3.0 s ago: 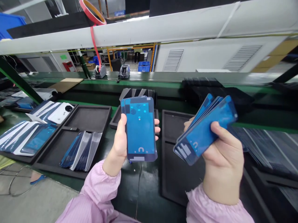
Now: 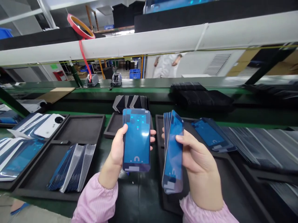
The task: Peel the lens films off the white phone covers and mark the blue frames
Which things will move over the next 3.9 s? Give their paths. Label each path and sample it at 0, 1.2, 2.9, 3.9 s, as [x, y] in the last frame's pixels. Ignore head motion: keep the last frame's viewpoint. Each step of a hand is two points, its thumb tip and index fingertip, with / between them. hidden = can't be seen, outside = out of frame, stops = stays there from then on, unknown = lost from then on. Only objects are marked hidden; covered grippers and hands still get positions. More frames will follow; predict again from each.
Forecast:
stack of phone covers with blue film: [149, 144] [153, 146] [151, 142] [171, 171]
left hand: [131, 123]/[148, 126] [130, 125]/[138, 125] [132, 122]/[137, 122] unknown

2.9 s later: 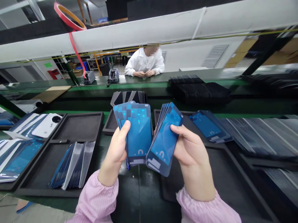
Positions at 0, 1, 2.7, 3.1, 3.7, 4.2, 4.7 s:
stack of phone covers with blue film: [149, 136] [168, 163] [145, 138] [147, 131] [145, 133] [145, 137] [150, 136]
right hand: [168, 125]/[168, 117] [163, 163]/[172, 149] [161, 126]/[150, 121] [163, 126]/[161, 115] [165, 122]/[162, 111] [159, 126]/[155, 117] [161, 127]/[159, 121]

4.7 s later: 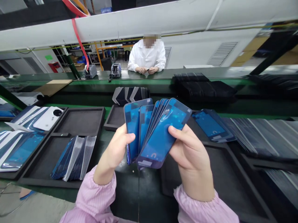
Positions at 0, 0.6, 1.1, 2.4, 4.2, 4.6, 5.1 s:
stack of phone covers with blue film: [154, 132] [153, 145] [152, 149] [146, 146] [137, 133] [140, 151] [159, 164]
left hand: [137, 131]/[145, 127] [161, 163]/[155, 117] [165, 176]/[142, 133] [156, 165]/[150, 114] [147, 140]/[133, 109] [159, 198]/[157, 151] [165, 192]/[184, 148]
right hand: [166, 124]/[164, 117] [144, 143]/[164, 125] [131, 158]/[136, 142] [136, 171]/[146, 119] [132, 159]/[156, 117] [130, 166]/[127, 136] unknown

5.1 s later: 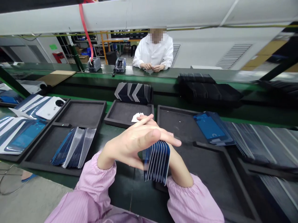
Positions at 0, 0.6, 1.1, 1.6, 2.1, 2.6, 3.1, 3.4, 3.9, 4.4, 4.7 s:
stack of phone covers with blue film: [155, 158] [154, 158] [135, 141] [136, 131] [142, 136] [143, 139] [141, 139] [140, 139] [139, 139] [135, 135] [132, 135]
left hand: [158, 184]/[182, 143] [160, 180]/[182, 139] [150, 178]/[149, 118] [132, 135]/[127, 90] [153, 138]/[143, 104] [151, 147]/[143, 105] [148, 150]/[143, 105] [148, 147]/[144, 105] [148, 144]/[144, 104] [134, 134]/[136, 102] [126, 135]/[133, 105]

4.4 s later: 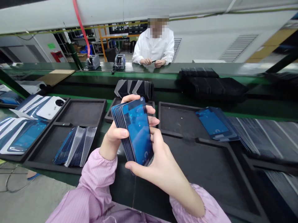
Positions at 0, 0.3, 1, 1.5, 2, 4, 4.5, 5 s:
stack of phone covers with blue film: [135, 133] [133, 132] [139, 122] [128, 125] [126, 124] hidden [138, 141] [162, 147]
left hand: [134, 133]/[135, 99] [125, 133]/[132, 102] [139, 116]/[134, 88] [132, 109]/[150, 108] [130, 114]/[147, 107] unknown
right hand: [125, 161]/[140, 129] [125, 160]/[143, 128] [132, 148]/[148, 127] [141, 139]/[145, 125] [142, 137]/[146, 126] unknown

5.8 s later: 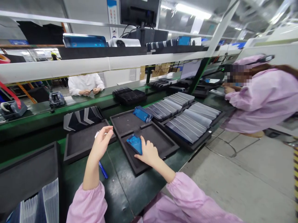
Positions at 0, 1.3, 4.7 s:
fanned pile of phone covers with blue film: [142, 115] hidden [84, 141]
left hand: [114, 129]/[113, 129] [113, 129]/[111, 125] [103, 136]/[95, 121]

